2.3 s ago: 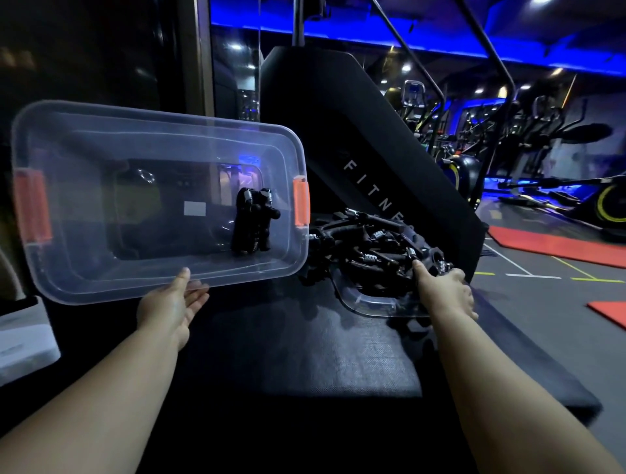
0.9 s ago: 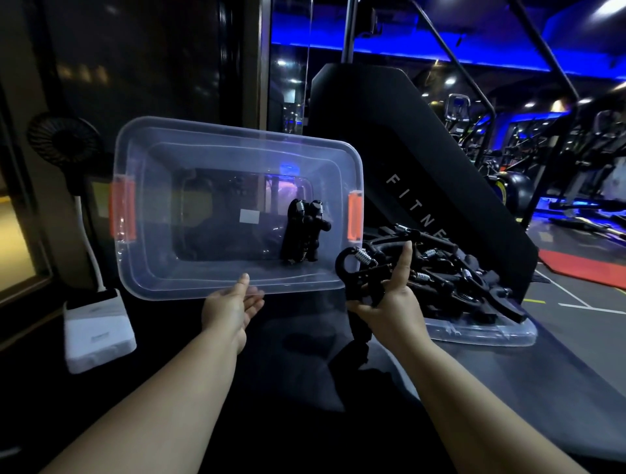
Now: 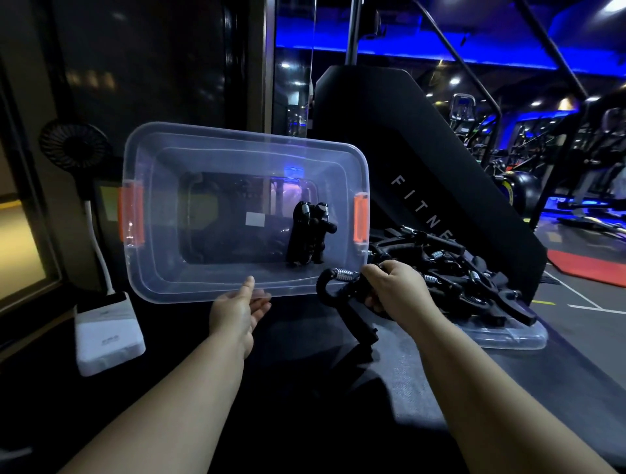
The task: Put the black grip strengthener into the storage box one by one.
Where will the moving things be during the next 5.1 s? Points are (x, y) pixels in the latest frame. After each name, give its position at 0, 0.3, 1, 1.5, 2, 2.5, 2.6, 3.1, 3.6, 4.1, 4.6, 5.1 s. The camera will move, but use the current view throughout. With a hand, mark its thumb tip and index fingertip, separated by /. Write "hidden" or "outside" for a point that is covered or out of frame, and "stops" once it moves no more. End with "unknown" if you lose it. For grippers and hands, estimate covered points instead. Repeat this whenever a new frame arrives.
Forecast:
black grip strengthener: (350, 299) (354, 305) (319, 247) (296, 230) (292, 233) stops
left hand: (250, 278)/(251, 287) (234, 276)/(246, 287) (236, 275)/(248, 285) (236, 275)/(246, 286) (236, 275)/(246, 285) (237, 275)/(247, 286) (237, 275)/(246, 285) (237, 274)/(247, 284) (236, 273)/(246, 281) (232, 271)/(246, 278) stops
right hand: (364, 269)/(369, 289) (367, 270)/(369, 284) (322, 229)/(325, 237) (293, 245)/(299, 234) (288, 248)/(297, 240) (292, 250)/(302, 242) (290, 253)/(303, 244) (299, 247)/(315, 249) (372, 257)/(381, 272) (390, 265)/(394, 277) (384, 255)/(393, 249) (407, 232)/(425, 231)

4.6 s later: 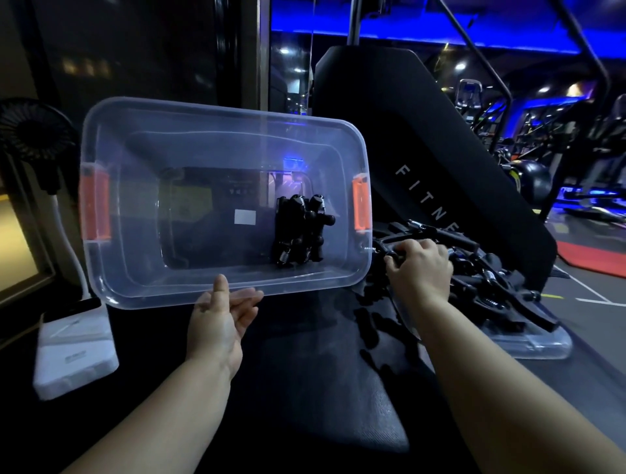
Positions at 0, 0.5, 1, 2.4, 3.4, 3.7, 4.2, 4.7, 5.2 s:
black grip strengthener: (440, 235) (440, 235) (435, 234) (381, 179) (278, 233) (282, 230) (279, 229) stops
right hand: (390, 253)/(400, 247) (415, 228)/(434, 226) (413, 233)/(435, 234) (363, 181)/(367, 176) (277, 226)/(284, 234) (282, 226)/(291, 227) (283, 219)/(295, 210) (275, 221)/(289, 206) (274, 220)/(288, 206)

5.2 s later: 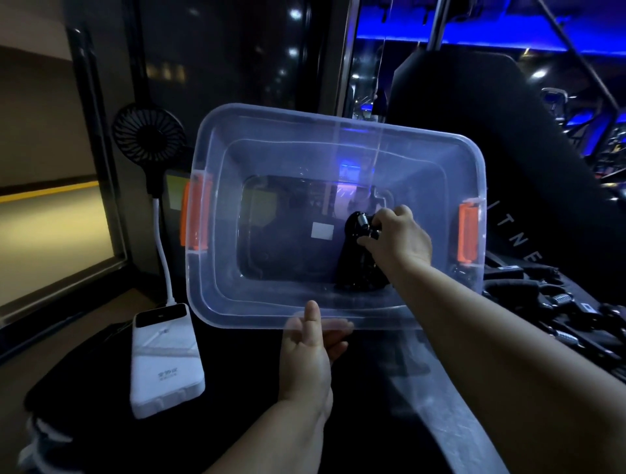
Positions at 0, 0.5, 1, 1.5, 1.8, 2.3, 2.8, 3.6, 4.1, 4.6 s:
black grip strengthener: hidden hidden (483, 319) (483, 319) (483, 319) (483, 319) (483, 319) (483, 319) (516, 319) (524, 354)
right hand: (360, 239)/(376, 225) (404, 282)/(408, 278) (509, 329)/(517, 325) (527, 342)/(552, 322) (530, 342)/(567, 323) (531, 340)/(561, 330) (494, 289)/(516, 272) (478, 305)/(500, 280) (515, 336)/(522, 296) (533, 389)/(516, 319)

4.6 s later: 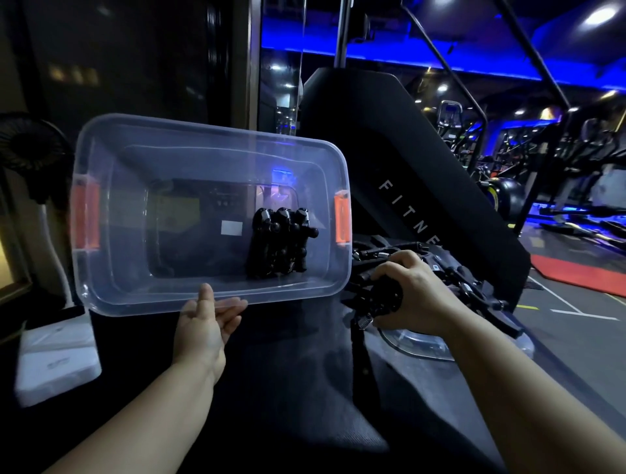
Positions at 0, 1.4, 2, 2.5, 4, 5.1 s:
black grip strengthener: (374, 303) (380, 252) (279, 239) (260, 246) (247, 243) (248, 245)
right hand: (375, 326)/(370, 278) (372, 258)/(383, 253) (278, 256)/(281, 240) (257, 258)/(269, 248) (240, 257)/(260, 247) (377, 281)/(387, 283)

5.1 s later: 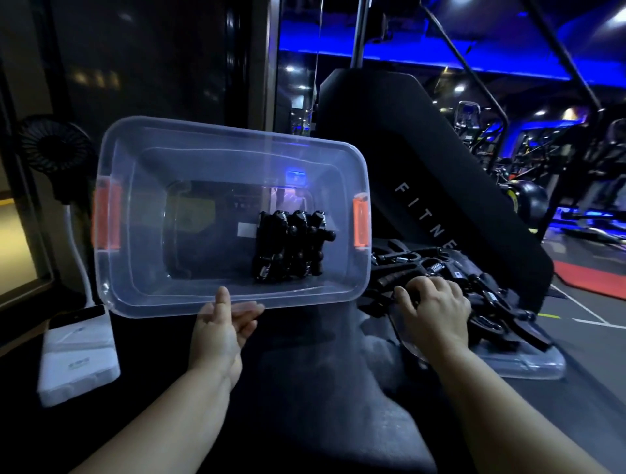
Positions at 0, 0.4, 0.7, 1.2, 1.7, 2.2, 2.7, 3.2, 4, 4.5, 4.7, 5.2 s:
black grip strengthener: hidden hidden (436, 280) (427, 277) (422, 271) (417, 238) (395, 207) (287, 243) (254, 245) stops
right hand: (398, 288)/(408, 290) (420, 287)/(437, 277) (411, 276)/(422, 266) (404, 267)/(422, 271) (408, 263)/(421, 253) (420, 240)/(425, 221) (401, 221)/(407, 198) (286, 242)/(283, 218) (255, 246)/(254, 224) (248, 249)/(255, 225) (248, 250)/(255, 225) (251, 250)/(254, 232)

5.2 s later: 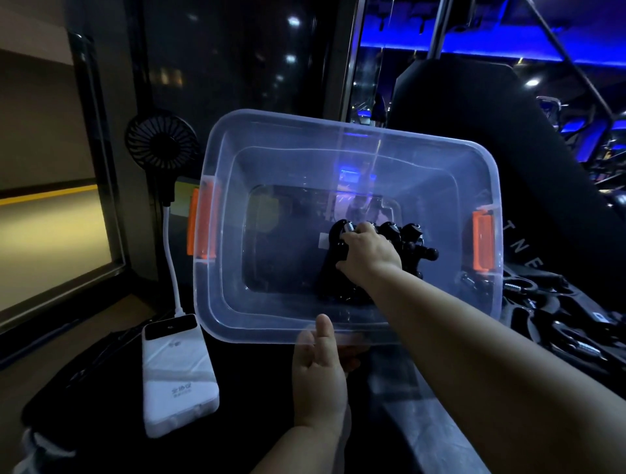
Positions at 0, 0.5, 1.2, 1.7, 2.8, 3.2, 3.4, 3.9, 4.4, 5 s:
black grip strengthener: hidden hidden hidden outside outside outside outside outside (584, 397) (540, 396)
left hand: (326, 317)/(344, 327) (327, 315)/(342, 330) (344, 313)/(337, 322) (341, 309)/(357, 328) (333, 305)/(353, 326) (338, 306)/(359, 328) stops
right hand: (339, 263)/(342, 242) (348, 257)/(345, 241) (392, 261)/(406, 228) (563, 351)/(577, 330) outside outside outside outside outside (551, 361)/(576, 335)

